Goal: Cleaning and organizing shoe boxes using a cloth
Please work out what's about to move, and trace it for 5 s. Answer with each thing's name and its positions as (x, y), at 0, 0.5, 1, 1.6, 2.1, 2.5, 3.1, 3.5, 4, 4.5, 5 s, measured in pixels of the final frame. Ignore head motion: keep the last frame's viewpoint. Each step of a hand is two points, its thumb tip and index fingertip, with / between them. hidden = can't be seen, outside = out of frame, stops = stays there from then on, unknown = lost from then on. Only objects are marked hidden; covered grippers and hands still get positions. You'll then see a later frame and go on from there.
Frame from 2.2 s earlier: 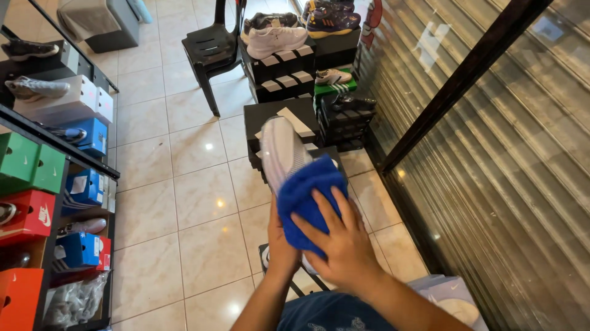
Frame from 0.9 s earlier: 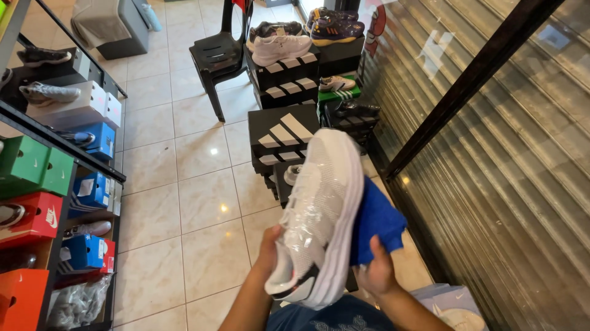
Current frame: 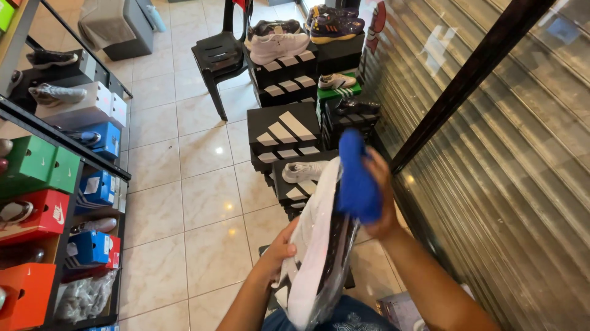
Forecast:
blue cloth: (357, 179) (383, 174) (358, 282) (341, 257) (356, 245) (356, 214) (367, 234) (362, 237) (363, 211) (310, 171) (295, 167)
white plastic-wrapped sneaker: (319, 244) (505, 210) (392, 215) (255, 187) (293, 174) (324, 129) (269, 190) stops
white plastic-wrapped sneaker with tag: (276, 258) (276, 258) (276, 258) (276, 258) (276, 258) (276, 258) (276, 258) (313, 243) (297, 217) (297, 221) (298, 211)
left hand: (294, 248)/(311, 215) (313, 233)/(327, 220) (305, 237)/(307, 217) (300, 259)/(285, 224) (300, 252)/(307, 217) (315, 207)/(329, 187) (309, 227)/(303, 202) (285, 265)/(288, 236) (263, 269)/(267, 227) (285, 250)/(295, 219) (309, 242)/(281, 199)
right hand: (341, 209)/(350, 170) (369, 211)/(373, 168) (364, 311)/(358, 278) (336, 255)/(327, 253) (355, 238)/(347, 239) (357, 207)/(357, 209) (365, 237)/(368, 233) (359, 239)/(360, 237) (347, 238)/(345, 215) (302, 205)/(307, 157) (309, 213)/(285, 173)

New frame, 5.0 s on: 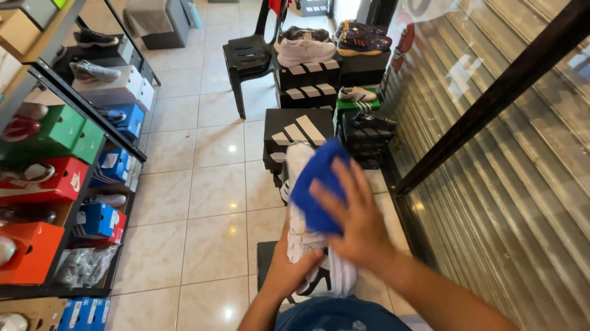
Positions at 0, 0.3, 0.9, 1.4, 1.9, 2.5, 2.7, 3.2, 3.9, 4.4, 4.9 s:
blue cloth: (320, 186) (328, 165) (327, 236) (338, 241) (355, 155) (343, 185) (350, 184) (369, 175) (371, 218) (383, 190) (365, 200)
white plastic-wrapped sneaker with tag: (312, 225) (320, 227) (297, 203) (290, 185) (328, 225) (342, 245) (351, 246) (335, 231) (334, 200) (339, 201) (312, 191)
left hand: (317, 256)/(298, 211) (324, 254)/(299, 208) (307, 240)/(285, 204) (305, 219)/(275, 183) (316, 249)/(317, 223) (332, 278)/(321, 230) (330, 285)/(327, 229) (319, 254)/(323, 220) (333, 227)/(314, 182) (306, 208)/(317, 194) (285, 213)/(301, 195)
right hand: (323, 229)/(312, 189) (316, 213)/(309, 177) (331, 267)/(319, 231) (330, 273)/(327, 239) (356, 168)/(341, 129) (357, 205)/(333, 182) (364, 176)/(337, 183) (372, 173)/(354, 170) (374, 212)/(357, 202) (375, 209)/(355, 201) (368, 229)/(357, 208)

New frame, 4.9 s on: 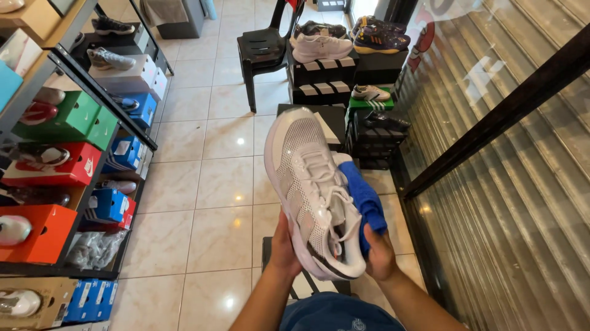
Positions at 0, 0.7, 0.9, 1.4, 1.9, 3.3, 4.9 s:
blue cloth: (365, 202) (344, 199) (345, 143) (360, 158) (375, 260) (356, 200) (369, 196)
white plastic-wrapped sneaker with tag: (313, 193) (316, 190) (335, 213) (336, 251) (314, 278) (323, 192) (327, 183)
left hand: (285, 214)/(301, 197) (313, 230)/(299, 201) (311, 232)/(304, 204) (312, 247)/(316, 224) (276, 247)/(304, 253) (306, 183)/(291, 183) (339, 155)/(337, 153)
right hand: (368, 232)/(358, 211) (334, 240)/(332, 206) (344, 193)/(336, 148) (357, 191)/(353, 156) (381, 244)/(366, 236) (352, 185)/(357, 190) (367, 191)/(374, 188)

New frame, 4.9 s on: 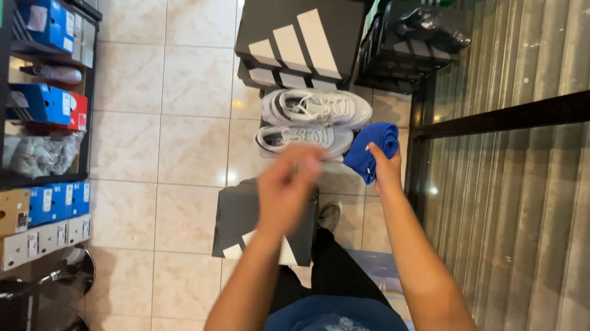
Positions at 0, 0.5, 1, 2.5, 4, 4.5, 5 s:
blue cloth: (371, 150) (350, 181) (313, 228) (230, 168) (243, 231) (234, 203) (257, 204)
right hand: (370, 144)/(383, 137) (347, 176)/(359, 173) (305, 226)/(325, 219) (226, 170)/(235, 167) (230, 251)/(224, 237) (216, 215)/(217, 197) (240, 214)/(245, 195)

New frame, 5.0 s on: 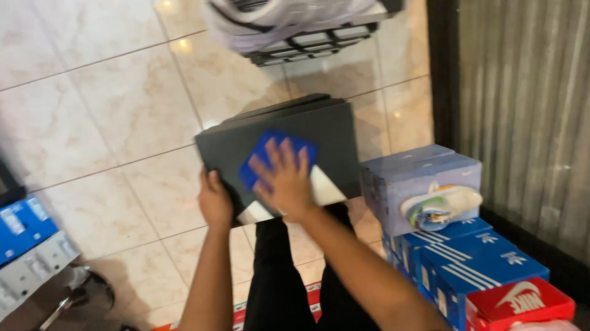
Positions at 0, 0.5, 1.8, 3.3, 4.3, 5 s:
blue cloth: (277, 160) (334, 103) (211, 233) (222, 232) (321, 76) (263, 75)
black Adidas shoe box: (278, 161) (278, 161) (278, 161) (286, 180) (291, 136) (282, 135)
left hand: (213, 173)/(207, 165) (209, 169)/(211, 176) (212, 177)/(213, 175) (217, 232)/(212, 219) (347, 89)/(343, 67) (320, 82)/(292, 62)
right hand: (261, 181)/(256, 156) (328, 96)/(342, 79) (283, 212)/(267, 205) (319, 176)/(350, 145) (373, 114)/(370, 93) (365, 116)/(360, 98)

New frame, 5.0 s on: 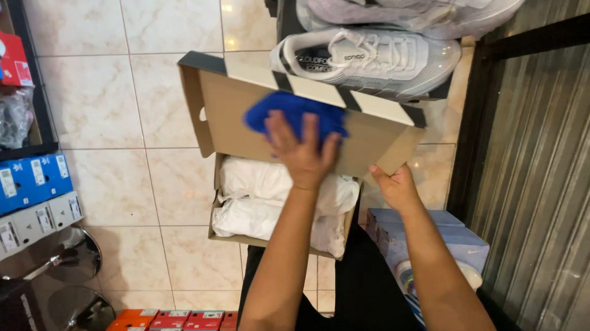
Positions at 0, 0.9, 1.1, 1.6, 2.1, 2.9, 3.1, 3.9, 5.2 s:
blue cloth: (295, 118) (344, 161) (245, 111) (328, 222) (209, 245) (361, 283) (439, 265) (423, 210) (353, 162)
black Adidas shoe box: (295, 165) (298, 168) (295, 163) (301, 180) (286, 205) (434, 224) (506, 217) (475, 187) (428, 183)
left hand: (342, 136)/(324, 116) (349, 177)/(356, 168) (288, 132)/(264, 112) (311, 230)/(321, 226) (206, 223)/(193, 197) (360, 250)/(351, 245) (440, 233)/(425, 226) (428, 188)/(415, 188) (279, 172)/(265, 161)
right hand: (374, 171)/(373, 154) (374, 179)/(373, 165) (374, 180)/(374, 165) (382, 208)/(385, 196) (335, 216)/(346, 200) (499, 228)/(496, 209) (571, 222)/(569, 210) (505, 190)/(522, 185) (348, 178)/(365, 155)

